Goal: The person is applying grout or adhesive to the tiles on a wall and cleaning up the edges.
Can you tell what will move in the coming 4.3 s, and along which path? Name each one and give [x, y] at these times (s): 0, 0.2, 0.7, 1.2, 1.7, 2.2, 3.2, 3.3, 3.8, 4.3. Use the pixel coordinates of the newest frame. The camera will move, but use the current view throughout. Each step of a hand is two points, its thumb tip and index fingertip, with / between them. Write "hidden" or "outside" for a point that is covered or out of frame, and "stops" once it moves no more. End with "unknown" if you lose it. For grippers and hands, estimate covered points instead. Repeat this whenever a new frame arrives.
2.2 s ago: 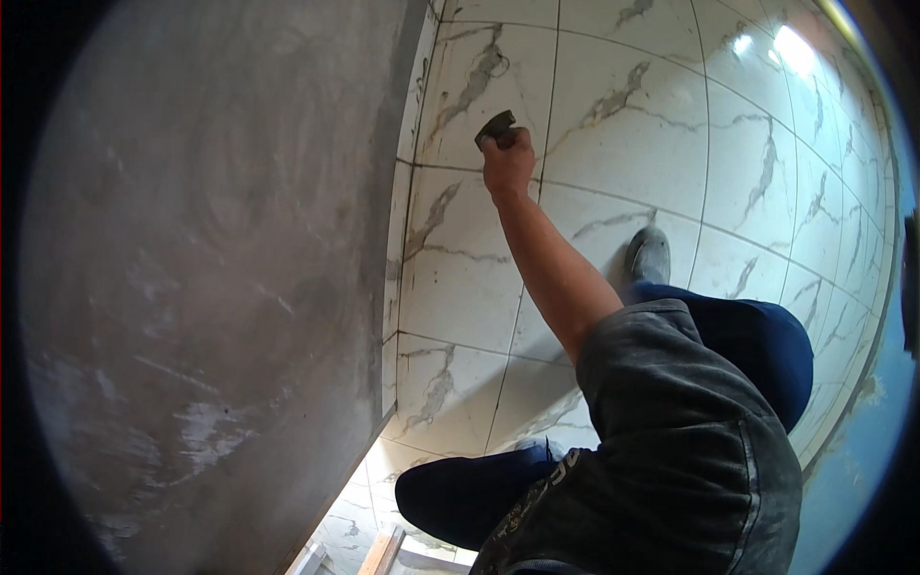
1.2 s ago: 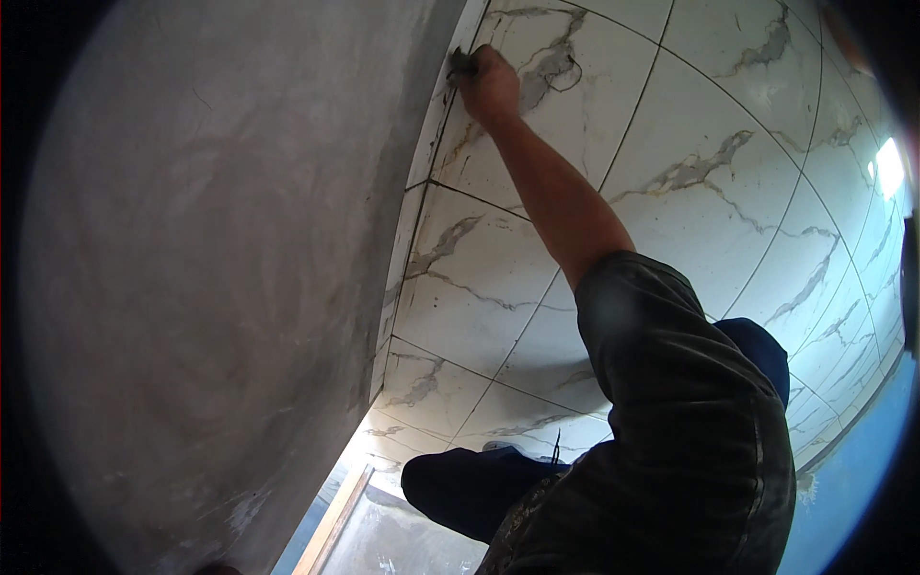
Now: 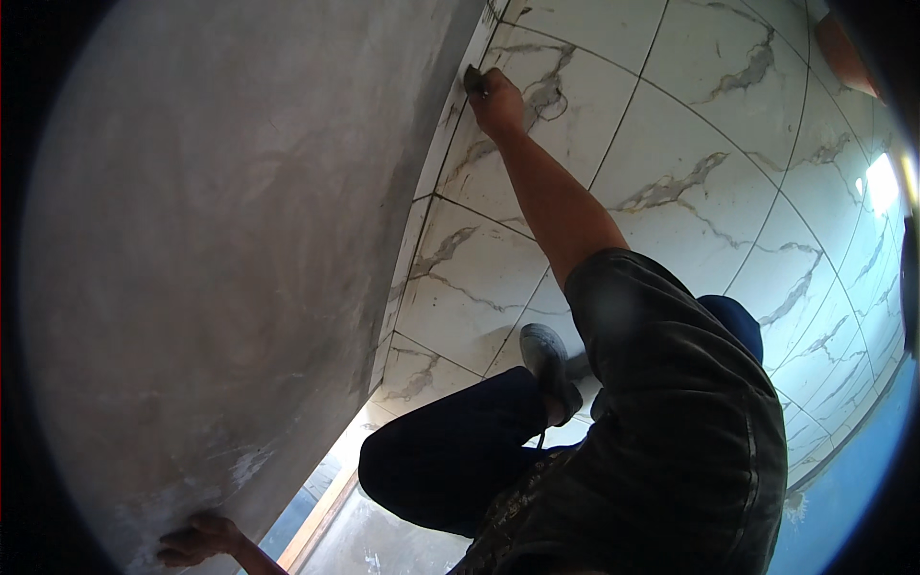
dark grout sponge: [474, 82] [456, 113] [574, 80] outside [465, 91] [501, 16] [564, 26] outside outside outside
right hand: [473, 92]/[483, 85] [458, 121]/[467, 117] [562, 94]/[579, 89] outside [476, 96]/[481, 85] [498, 24]/[511, 22] [557, 37]/[572, 34] outside outside outside

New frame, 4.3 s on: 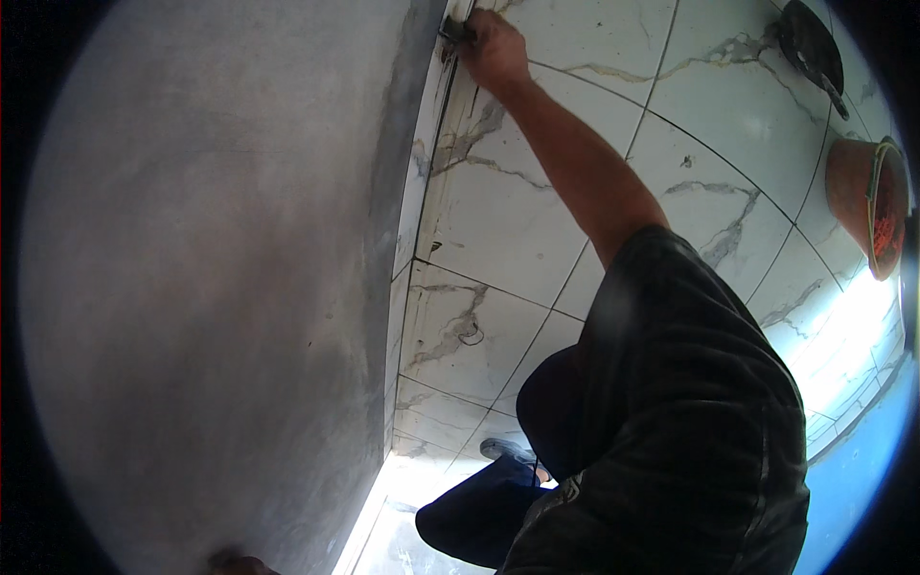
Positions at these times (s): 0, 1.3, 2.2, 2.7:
dark grout sponge: [456, 32] [442, 178] hidden outside
left hand: [216, 574]/outside [220, 565]/outside outside unknown
right hand: [461, 44]/[469, 31] [453, 188]/[459, 172] unknown

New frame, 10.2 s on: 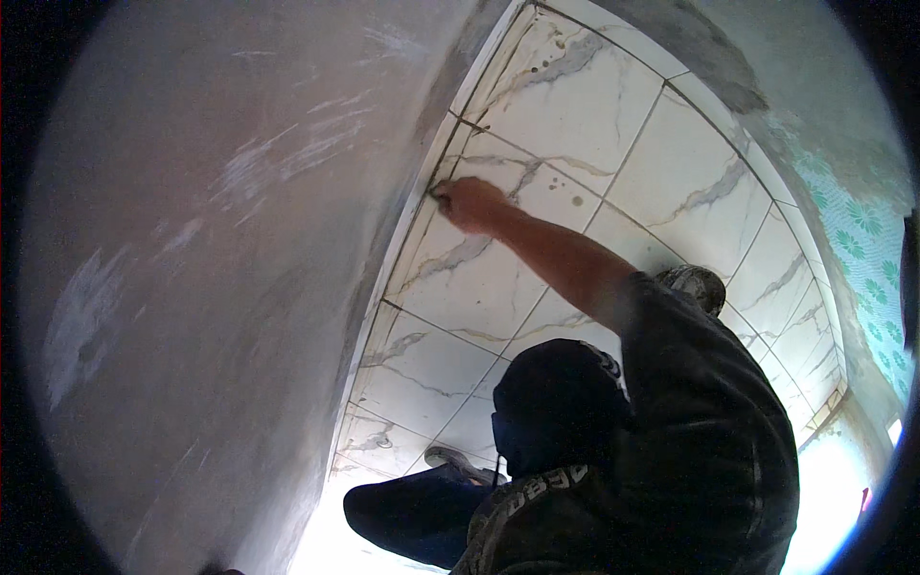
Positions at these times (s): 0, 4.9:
dark grout sponge: [438, 193] [368, 386]
right hand: [445, 196]/[446, 184] [368, 402]/[375, 395]

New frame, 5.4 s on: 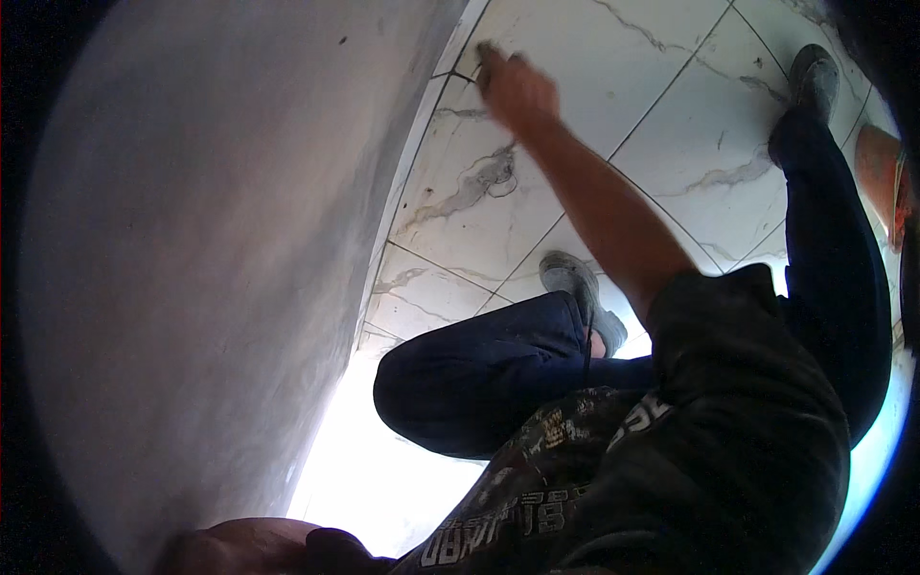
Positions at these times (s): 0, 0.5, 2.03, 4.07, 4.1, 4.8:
dark grout sponge: [487, 59] outside outside hidden hidden hidden
right hand: [461, 139]/[462, 131] outside outside [872, 160]/[869, 152] [868, 156]/[865, 149] [847, 137]/[846, 133]

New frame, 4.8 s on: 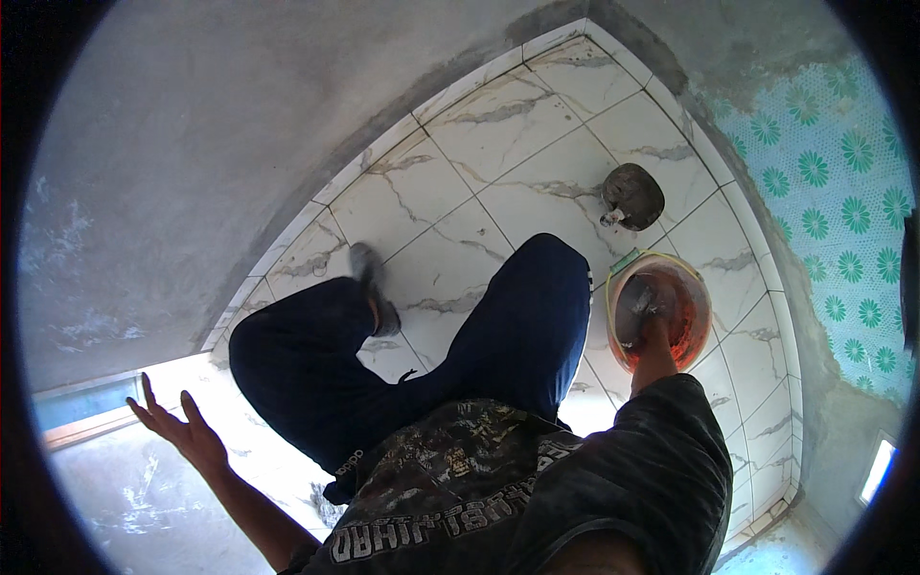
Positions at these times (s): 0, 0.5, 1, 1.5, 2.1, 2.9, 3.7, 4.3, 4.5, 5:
left hand: [179, 387]/[143, 373] [306, 293]/[274, 252] [312, 297]/[284, 259] [332, 307]/[305, 264] [328, 301]/[308, 261] [339, 295]/[321, 255] [322, 290]/[313, 245] [319, 285]/[314, 245] stops
right hand: [653, 315]/[658, 313] [653, 315]/[658, 314] [659, 306]/[664, 305] [667, 294]/[672, 293] [672, 294]/[677, 293] [669, 302]/[673, 302] [656, 322]/[659, 323] [648, 330]/[651, 331] stops

